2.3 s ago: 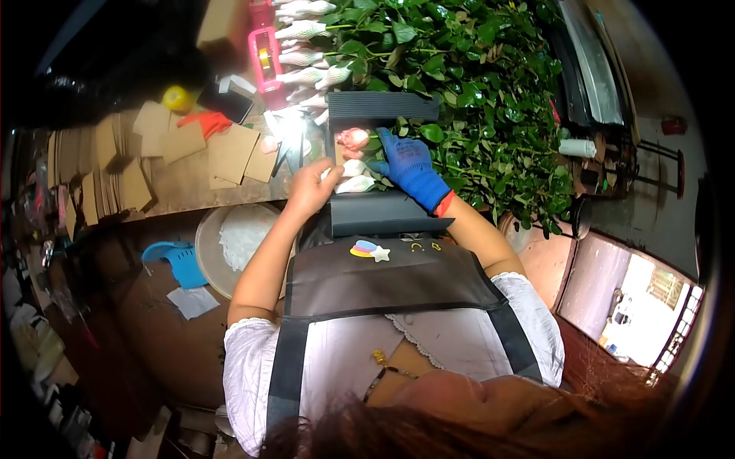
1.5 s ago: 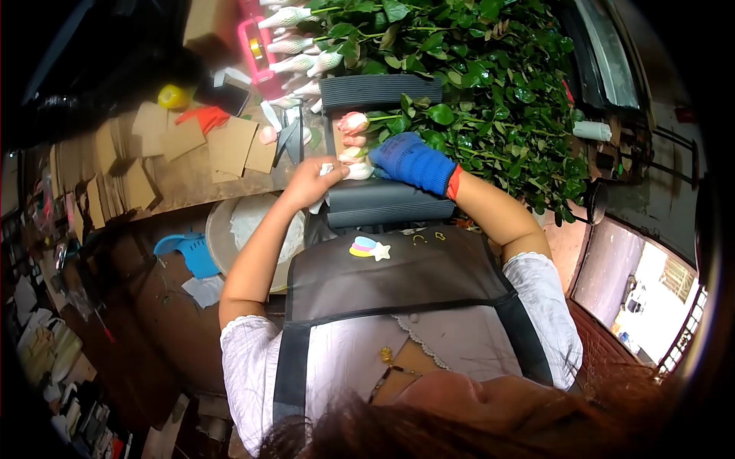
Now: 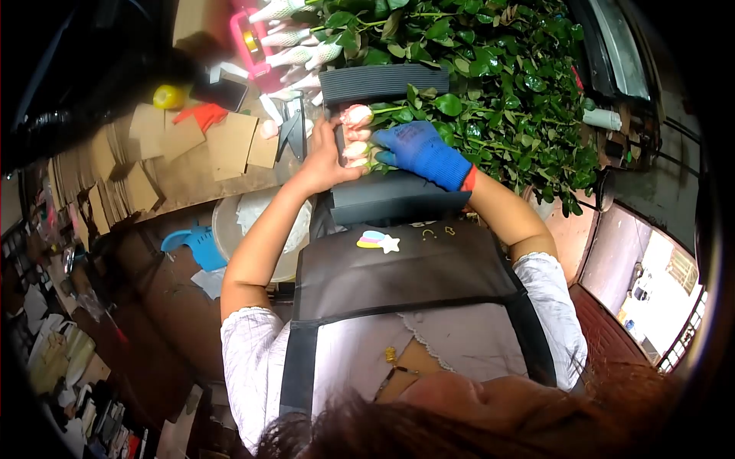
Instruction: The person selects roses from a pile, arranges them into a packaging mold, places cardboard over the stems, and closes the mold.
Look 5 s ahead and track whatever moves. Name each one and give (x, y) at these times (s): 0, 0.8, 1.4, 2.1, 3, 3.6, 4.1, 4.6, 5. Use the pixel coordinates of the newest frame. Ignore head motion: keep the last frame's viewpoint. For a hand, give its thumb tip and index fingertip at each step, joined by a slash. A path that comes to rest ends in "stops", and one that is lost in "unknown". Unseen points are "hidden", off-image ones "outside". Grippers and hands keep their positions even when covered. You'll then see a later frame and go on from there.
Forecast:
black corrugated wrapping sheet: (390, 193) (390, 193) (390, 193) (390, 193) (390, 193) (399, 192) (383, 129) (381, 118) (376, 111)
left hand: (362, 171)/(332, 117) (366, 156)/(346, 120) (365, 139)/(350, 125) (364, 129)/(349, 115) (359, 131)/(343, 119) (359, 128)/(344, 114) (313, 132)/(306, 145) (382, 153)/(387, 111) (383, 146)/(388, 111)
right hand: (382, 156)/(382, 141) (373, 137)/(379, 133) (379, 139)/(380, 134) (370, 127)/(377, 116) (364, 122)/(363, 113) (469, 231)/(456, 218) (408, 147)/(409, 121) (387, 157)/(390, 142) (230, 146)/(219, 145)

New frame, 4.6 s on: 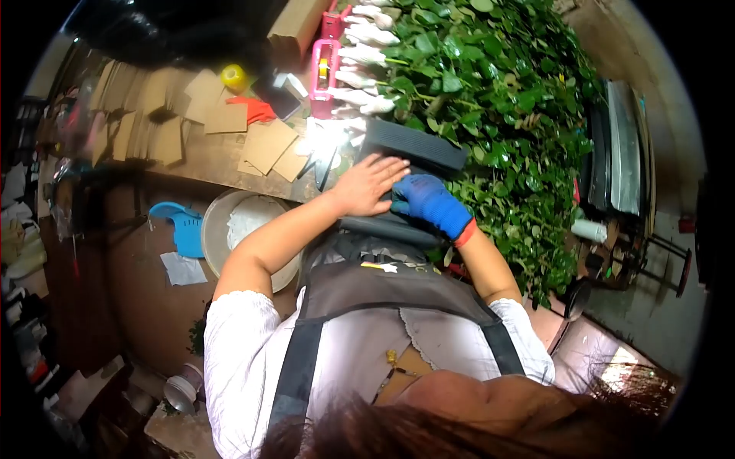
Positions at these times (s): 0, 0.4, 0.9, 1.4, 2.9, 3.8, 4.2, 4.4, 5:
black corrugated wrapping sheet: (402, 172) (401, 164) (406, 172) (423, 177) (465, 171) stops
brown cardboard piece: (270, 146) (262, 147) (278, 147) (388, 187) (387, 194) (390, 178) stops
long-stemmed rose: hidden hidden hidden hidden (511, 209) (472, 245) hidden hidden hidden
long-stemmed rose: hidden hidden hidden hidden hidden (495, 108) (509, 196) (489, 225) (477, 238)
left hand: (391, 202)/(408, 170) (394, 197)/(408, 170) (393, 198)/(408, 170) (392, 202)/(403, 179) (378, 216)/(384, 188) (378, 218)/(387, 203) (371, 218)/(382, 180) (374, 217)/(392, 180) (384, 204)/(400, 192)
right hand: (394, 208)/(400, 197) (269, 145)/(261, 139) (291, 150)/(289, 149) (400, 194)/(407, 197) (505, 200)/(499, 185) (490, 108)/(493, 93) (525, 201)/(519, 185) (501, 235)/(495, 224) (501, 142)/(489, 126)

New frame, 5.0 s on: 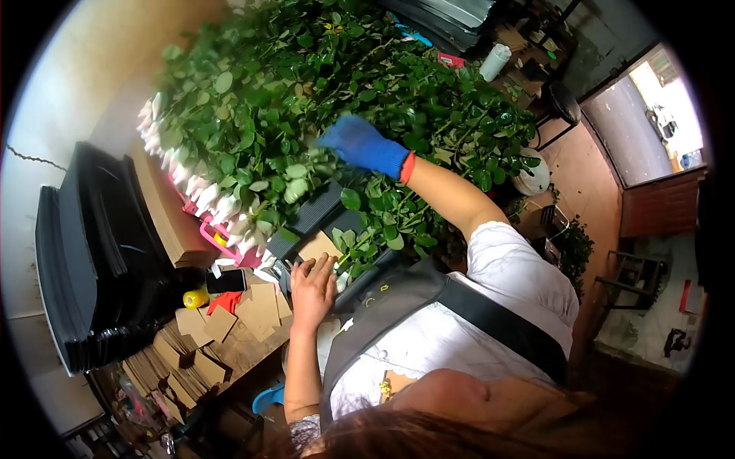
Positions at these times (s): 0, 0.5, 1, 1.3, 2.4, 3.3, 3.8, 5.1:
long-stemmed rose: (327, 147) (406, 185) (406, 191) (404, 198) hidden hidden hidden hidden
long-stemmed rose: hidden hidden hidden hidden hidden (268, 123) (280, 111) (376, 181)
left hand: (333, 277)/(331, 258) (333, 275)/(304, 255) (333, 276)/(303, 250) (336, 276)/(319, 251) (323, 263)/(294, 248) (323, 264)/(307, 242) (323, 263)/(308, 243) (319, 259)/(301, 244)
right hand: (338, 141)/(319, 144) (426, 168)/(413, 172) (431, 176)/(415, 177) (426, 195)/(409, 188) (390, 176)/(378, 180) (272, 127)/(256, 119) (275, 120)/(259, 111) (392, 174)/(372, 172)

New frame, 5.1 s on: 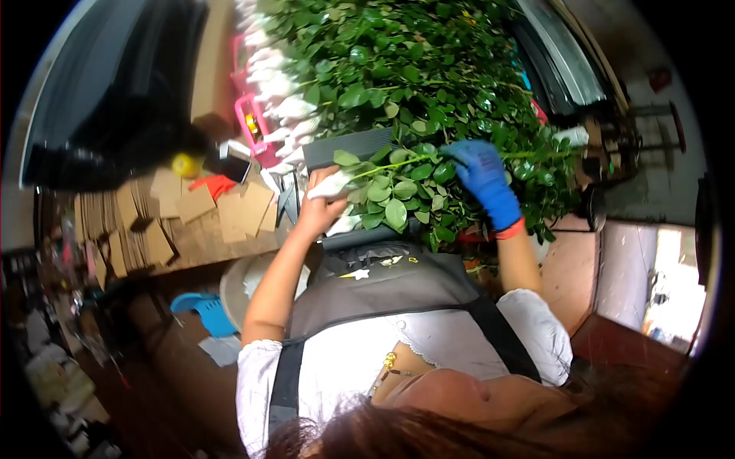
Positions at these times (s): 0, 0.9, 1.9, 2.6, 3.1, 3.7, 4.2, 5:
long-stemmed rose: (436, 158) (414, 162) (411, 164) (417, 168) (416, 170) (413, 165) stops
left hand: (345, 193)/(338, 169) (327, 173)/(324, 189) (320, 182)/(316, 189) (316, 191)/(313, 204) (336, 212)/(327, 219) (338, 221)/(328, 228) (274, 272)/(262, 269) (345, 222)/(327, 181)
right hand: (458, 162)/(445, 148) (363, 172)/(371, 166) (360, 175)/(368, 169) (362, 188)/(368, 167) (367, 202)/(368, 168) (371, 217)/(367, 210) (370, 216)/(371, 214) (362, 213)/(362, 205)

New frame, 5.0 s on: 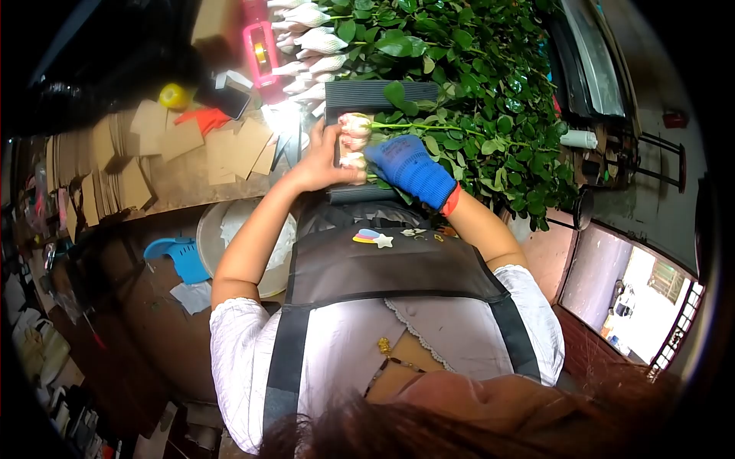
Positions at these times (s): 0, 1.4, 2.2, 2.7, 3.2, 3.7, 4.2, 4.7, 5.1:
black corrugated wrapping sheet: (379, 100) (379, 100) (379, 100) (379, 100) (379, 100) (379, 100) (379, 100) (379, 100) (380, 192)
brown cardboard piece: (219, 160) (219, 160) (219, 160) (219, 160) (221, 148) (220, 148) (372, 131) (366, 147) (368, 151)
long-stemmed rose: (446, 129) (446, 129) (437, 134) (431, 123) (445, 127) stops
left hand: (358, 174)/(343, 126) (362, 144)/(345, 121) (359, 140)/(343, 132) (319, 148)/(306, 130) (253, 156)/(239, 141) (252, 160)/(227, 144) (353, 161)/(332, 132) (356, 176)/(371, 116) (353, 179)/(368, 116)
right hand: (376, 167)/(377, 158) (375, 140)/(377, 131) (372, 133)/(362, 118) (380, 138)/(372, 113) (386, 156)/(381, 131) (375, 157)/(370, 134) (396, 123)/(392, 127) (376, 137)/(381, 141) (417, 201)/(426, 210)

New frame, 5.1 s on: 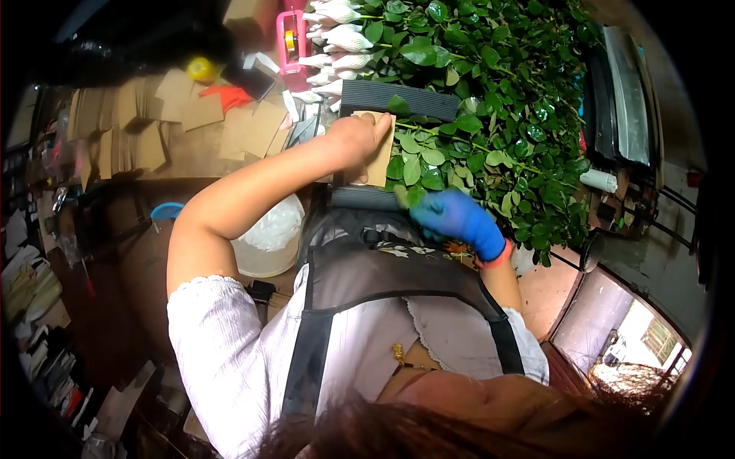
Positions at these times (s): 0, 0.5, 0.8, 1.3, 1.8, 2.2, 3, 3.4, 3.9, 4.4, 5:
black corrugated wrapping sheet: (379, 197) (376, 179) (370, 182) (388, 163) (384, 154) (376, 146) stops
brown cardboard piece: (377, 154) (376, 140) (377, 142) (371, 122) hidden hidden hidden hidden hidden hidden hidden
dark metal stapler: (305, 124) (305, 124) (305, 124) (305, 124) (305, 124) (303, 130) (334, 141) (344, 144) (332, 171) (327, 144) (336, 118)
left hand: (357, 179)/(383, 119) (371, 144)/(383, 118) (364, 153)/(382, 118) (357, 179)/(376, 162) (366, 173)/(376, 159) (326, 162)/(320, 143) (301, 171)/(309, 150) (306, 171)/(308, 153) (301, 184)/(302, 173) (298, 145)/(299, 142) (302, 109)/(304, 104)
right hand: (414, 212)/(423, 224) (390, 177)/(390, 155) (387, 178)/(391, 166) (387, 144)/(392, 135) (399, 144)/(385, 130) (395, 156)/(381, 132) (393, 161)/(384, 133) stops

